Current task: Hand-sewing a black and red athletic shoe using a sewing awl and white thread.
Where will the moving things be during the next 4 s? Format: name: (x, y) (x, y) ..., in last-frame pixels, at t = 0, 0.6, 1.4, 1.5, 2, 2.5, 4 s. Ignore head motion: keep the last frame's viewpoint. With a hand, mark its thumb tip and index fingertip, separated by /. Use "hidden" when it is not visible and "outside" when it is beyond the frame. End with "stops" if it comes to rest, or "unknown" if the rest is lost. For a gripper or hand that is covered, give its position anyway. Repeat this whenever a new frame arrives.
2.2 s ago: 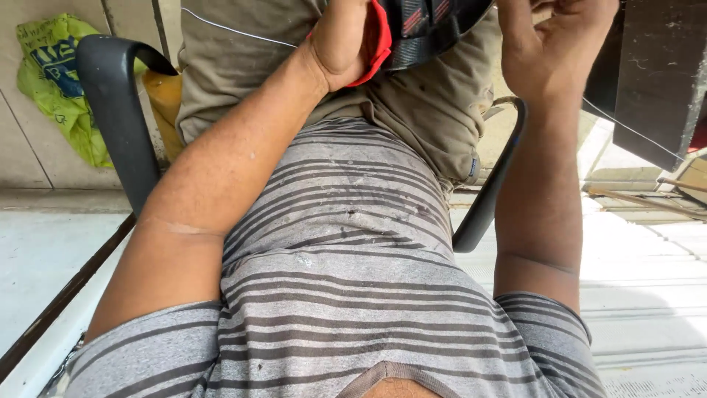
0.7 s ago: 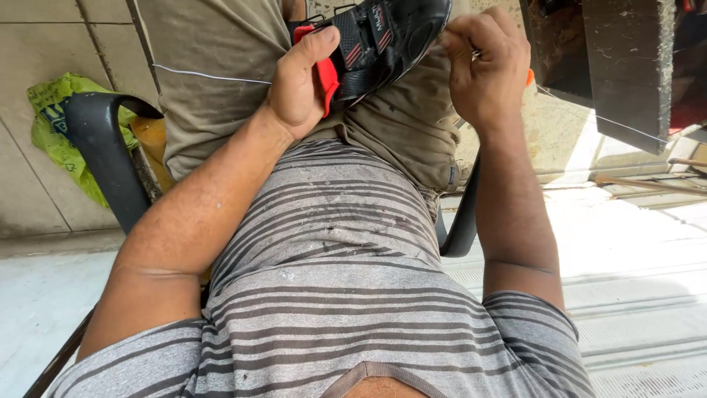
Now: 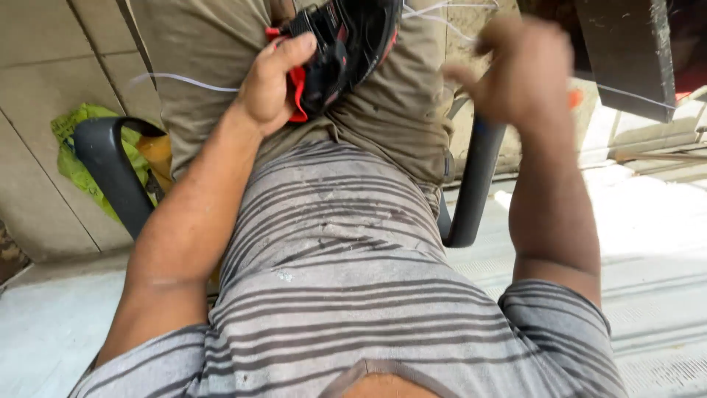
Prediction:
black and red athletic shoe: (340, 50) (375, 48) (365, 42) (368, 47) (363, 51) (338, 73) (334, 75)
orange-handled sewing awl: (570, 96) (402, 162) stops
white thread: (429, 11) (436, 26) (429, 23) (429, 39) (428, 59) (452, 56) (435, 48)
left hand: (320, 58)/(335, 60) (407, 89)/outside (387, 51)/outside (391, 55)/outside (384, 50)/(370, 13) (391, 47)/(363, 28) (276, 125)/(250, 131)
right hand: (428, 92)/(467, 72) (471, 15)/(481, 13) (475, 29)/(490, 27) (495, 56)/(514, 43) (510, 147)/(508, 70) (564, 130)/(556, 89) (550, 70)/(643, 12)

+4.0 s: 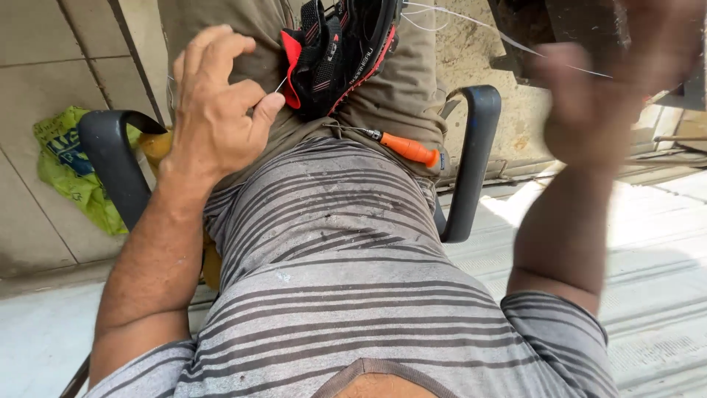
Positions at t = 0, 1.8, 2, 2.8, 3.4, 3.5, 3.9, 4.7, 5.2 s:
black and red athletic shoe: (340, 53) (337, 67) (344, 55) (338, 56) (341, 58) (341, 58) (344, 51) (347, 12) (347, 13)
orange-handled sewing awl: (400, 144) (451, 122) (446, 105) (442, 98) (448, 92) (450, 90) (456, 84) (449, 57) (447, 57)
white thread: (447, 15) (432, 35) stops
left hand: (282, 101)/(254, 108) (385, 41)/(356, 27) (388, 39)/(367, 2) (384, 38)/(365, 16) unknown
right hand: (546, 45)/outside (459, 146)/(455, 116) (444, 125)/(451, 93) (438, 118)/(445, 85) (452, 106)/(445, 82) (453, 104)/(447, 78) (466, 107)/(453, 73) (459, 84)/(445, 57) (454, 81)/(444, 57)

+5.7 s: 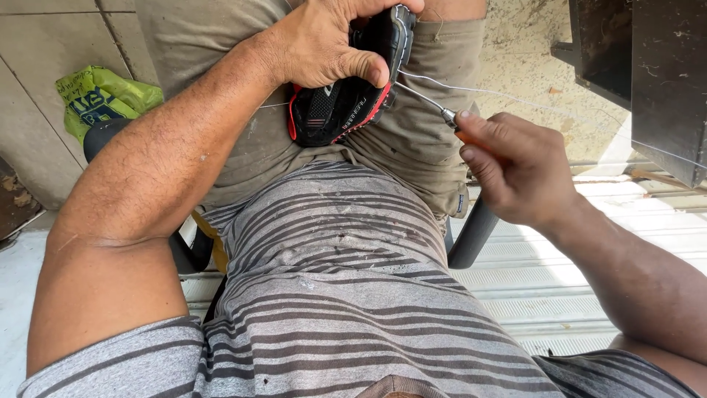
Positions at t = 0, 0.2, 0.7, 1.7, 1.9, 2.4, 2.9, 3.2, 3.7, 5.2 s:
black and red athletic shoe: (351, 88) (351, 90) (358, 96) (370, 108) (371, 103) (374, 99) (363, 96) (363, 93) (372, 99) (349, 84)
orange-handled sewing awl: (460, 127) (462, 131) (471, 133) (489, 151) (488, 149) (494, 153) (487, 143) (483, 141) (464, 130) hidden
white thread: (453, 86) (453, 86) (453, 86) (453, 86) (453, 86) (453, 86) (453, 86) (453, 86) (453, 86) (225, 116)
right hand: (469, 152)/(465, 120) (468, 149)/(460, 118) (483, 157)/(475, 126) (493, 166)/(495, 141) (493, 171)/(491, 144) (498, 170)/(492, 141) (490, 159)/(479, 127) (483, 157)/(472, 128) (458, 141)/(463, 124) (368, 58)/(398, 77)

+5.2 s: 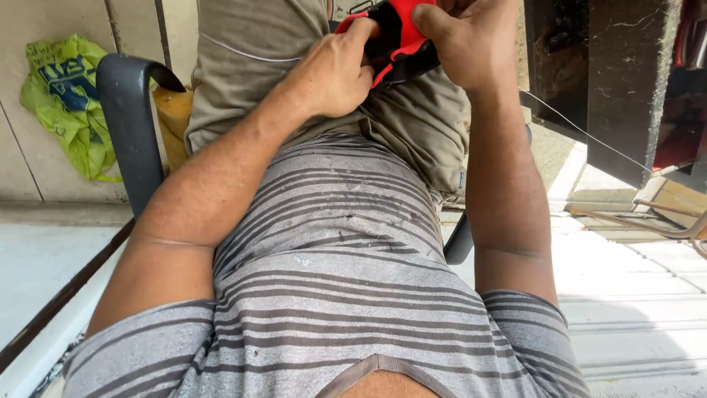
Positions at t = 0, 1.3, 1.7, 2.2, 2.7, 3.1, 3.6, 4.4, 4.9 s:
black and red athletic shoe: (395, 42) (410, 49) (418, 37) (424, 29) (430, 36) (431, 42) (405, 53) (406, 51) (440, 63)
orange-handled sewing awl: hidden hidden hidden hidden hidden hidden (493, 72) (454, 126) (431, 158)
white thread: (265, 59) (325, 41) (360, 92) (266, 49) (273, 55) (270, 58) (263, 52) (494, 51) (481, 61)
left hand: (364, 62)/(379, 36) (262, 39)/outside (331, 67)/(352, 3) outside/(449, 8) outside/(429, 0) (401, 8)/(428, 20) (362, 23)/(379, 10) (385, 39)/(407, 50) (400, 59)/(401, 31)
right hand: (421, 15)/(452, 28) (445, 22)/(467, 21) (433, 22)/(464, 13) (472, 13)/(499, 15) (475, 46)/(482, 57) (481, 43)/(479, 53) (461, 64)/(469, 51) (423, 151)/(439, 113) (517, 53)/(535, 27)

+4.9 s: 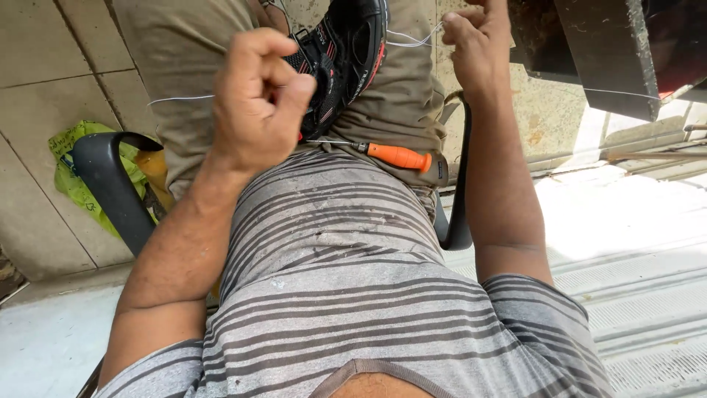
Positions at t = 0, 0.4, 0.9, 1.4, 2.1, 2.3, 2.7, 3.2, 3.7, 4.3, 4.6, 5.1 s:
black and red athletic shoe: (342, 64) (350, 52) (329, 53) (326, 57) (320, 75) (320, 75) (320, 75) (329, 67) (322, 76) (327, 71) (341, 49) (336, 59)
orange-handled sewing awl: (387, 154) (387, 154) (387, 154) (387, 154) (387, 154) (387, 154) (387, 154) (387, 154) (387, 154) (388, 148) (389, 154) (450, 127)
white thread: (418, 41) (426, 45) (401, 30) (424, 64) (427, 31) (428, 30) (366, 64) (271, 117) (249, 149) (425, 58) stops
left hand: (304, 72)/(289, 49) (386, 81)/outside (370, 63)/outside (369, 65)/(335, 9) (168, 74)/(121, 36) (21, 115)/outside (220, 99)/(151, 30) (263, 133)/(266, 145) (189, 160)/(195, 192) (218, 75)/outside (398, 72)/outside unknown
right hand: (451, 21)/outside (466, 13)/(480, 5) (438, 36)/outside (549, 138)/(526, 134) (517, 28)/(530, 12) (615, 32)/(621, 26) unknown

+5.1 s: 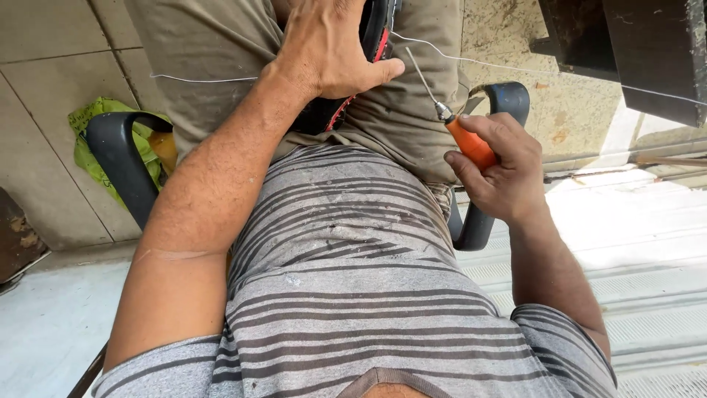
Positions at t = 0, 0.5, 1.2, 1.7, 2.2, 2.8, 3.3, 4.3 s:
black and red athletic shoe: (348, 52) (343, 62) (344, 64) (334, 79) (343, 61) (346, 64) (347, 60) (340, 41)
orange-handled sewing awl: (462, 133) (445, 125) (452, 95) (449, 93) (483, 82) (470, 90) (467, 82) (449, 61)
right hand: (449, 152)/(462, 122) (441, 140)/(446, 113) (465, 112)/(454, 89) (462, 111)/(450, 86) (490, 112)/(483, 84) (469, 115)/(464, 89) (470, 109)/(463, 81) (462, 102)/(450, 74)

